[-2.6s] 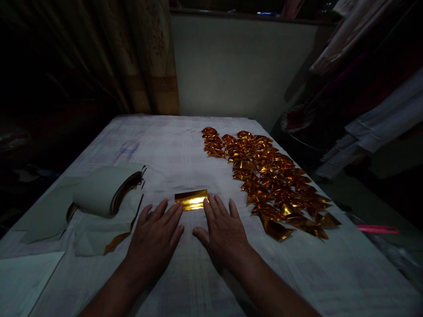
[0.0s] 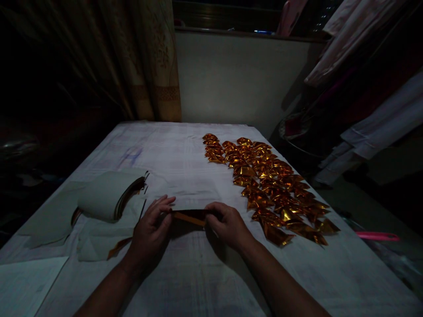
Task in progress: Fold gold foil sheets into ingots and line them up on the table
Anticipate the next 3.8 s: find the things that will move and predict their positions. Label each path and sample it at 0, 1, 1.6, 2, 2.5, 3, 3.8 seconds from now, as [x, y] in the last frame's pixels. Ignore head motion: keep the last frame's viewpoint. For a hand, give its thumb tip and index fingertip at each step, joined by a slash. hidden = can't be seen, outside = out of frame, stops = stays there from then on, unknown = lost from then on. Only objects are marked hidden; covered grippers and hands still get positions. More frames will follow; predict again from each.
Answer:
gold foil sheet with pale backing: [190, 218] [196, 233] [198, 207] [196, 210] [196, 208] stops
left hand: [169, 214]/[173, 213] [188, 228]/[194, 205] [199, 237]/[201, 215] [187, 228]/[197, 221] [187, 225]/[188, 225] [185, 218]/[180, 224] [190, 223]/[200, 218]
right hand: [209, 217]/[201, 215] [197, 223]/[190, 219] [211, 202]/[214, 204] [209, 223]/[204, 207] [213, 214]/[208, 213] [212, 208]/[214, 212] [212, 207]/[214, 211]

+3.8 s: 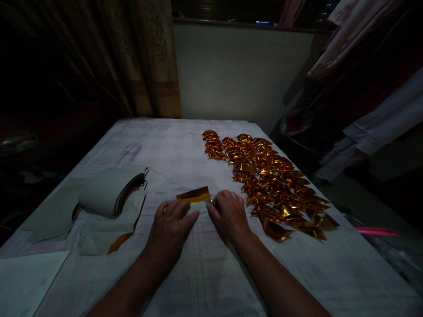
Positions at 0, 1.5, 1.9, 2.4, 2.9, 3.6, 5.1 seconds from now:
left hand: [189, 219]/[199, 213] [169, 235]/[186, 220] [167, 237]/[183, 224] [178, 222]/[182, 222] [180, 218]/[181, 220] [202, 233]/[202, 212] [184, 243]/[182, 220]
right hand: [211, 203]/[213, 207] [193, 223]/[187, 214] [206, 213]/[201, 206] [210, 207]/[209, 201] [210, 206]/[206, 194] [209, 204]/[205, 195] [202, 208]/[206, 188]

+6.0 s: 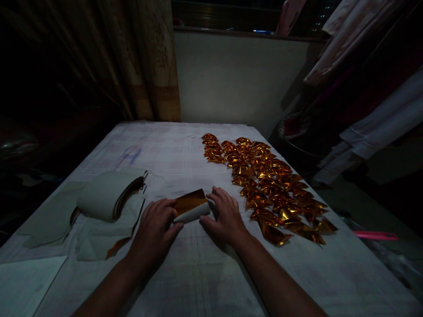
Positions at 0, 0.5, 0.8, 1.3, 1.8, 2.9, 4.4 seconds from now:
gold foil sheet with pale backing: [192, 208] [185, 207] [191, 217] [190, 219] [191, 218] [190, 217] [184, 213]
left hand: [178, 221]/[175, 220] [176, 212]/[174, 213] [178, 212]/[176, 205] [172, 213]/[173, 196] [180, 225]/[188, 220] [177, 226]/[183, 214] [198, 250]/[200, 225]
right hand: [204, 217]/[205, 197] [207, 208]/[206, 193] [207, 210]/[208, 188] [214, 225]/[199, 199] [207, 224]/[196, 214] [201, 214]/[200, 215] [201, 209]/[199, 213]

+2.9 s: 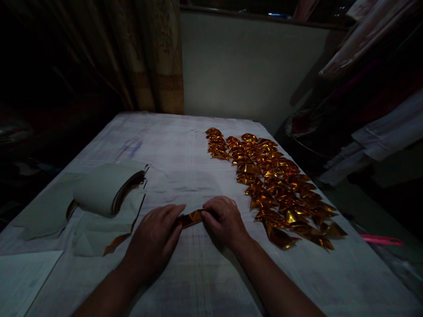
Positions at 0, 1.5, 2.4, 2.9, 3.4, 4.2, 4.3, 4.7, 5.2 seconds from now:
gold foil sheet with pale backing: [192, 215] [186, 210] [186, 207] [187, 209] [187, 207] [187, 208] [187, 208] [185, 209] [182, 213]
left hand: [178, 224]/[185, 211] [199, 249]/[202, 224] [198, 250]/[202, 223] [198, 250]/[202, 222] [200, 249]/[199, 218] [195, 251]/[195, 221] [189, 254]/[190, 223] [175, 258]/[175, 228] [173, 253]/[175, 226]
right hand: [203, 212]/[202, 213] [203, 207]/[201, 210] [202, 206]/[203, 210] [202, 208]/[201, 200] [201, 205]/[202, 196] [202, 201]/[202, 191] [202, 201]/[201, 191] [204, 200]/[202, 189] [185, 239]/[188, 211]

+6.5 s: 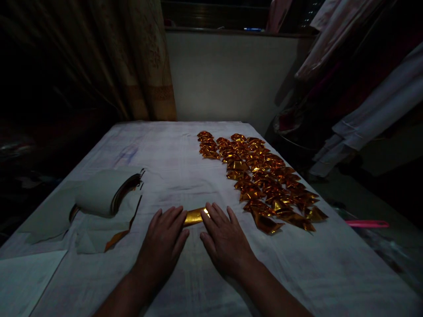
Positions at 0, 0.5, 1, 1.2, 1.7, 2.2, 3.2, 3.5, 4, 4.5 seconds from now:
gold foil sheet with pale backing: [195, 213] [197, 216] [200, 223] [199, 219] stops
left hand: [185, 231]/[189, 215] [185, 224]/[186, 226] [183, 237]/[186, 235] [183, 234]/[188, 232] [187, 224]/[186, 228] [185, 219]/[182, 229] [185, 218]/[180, 227] [186, 222]/[191, 218] [192, 233]/[203, 217] [182, 244]/[189, 225]
right hand: [200, 232]/[199, 212] [209, 228]/[205, 205] [219, 233]/[206, 222] [217, 227]/[207, 223] [213, 217]/[212, 221] [212, 215]/[215, 222] [214, 215]/[214, 212] stops

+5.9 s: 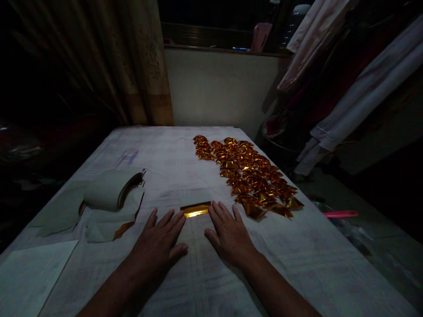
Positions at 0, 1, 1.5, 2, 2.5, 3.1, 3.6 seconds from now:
left hand: [187, 246]/[188, 220] [187, 223]/[191, 219] [189, 220]/[189, 219] [187, 215]/[187, 218] stops
right hand: [205, 230]/[207, 208] [198, 223]/[192, 219] [194, 217]/[190, 216] [195, 214]/[196, 219] [196, 212]/[198, 216] [197, 212]/[198, 215] [192, 213]/[197, 213]

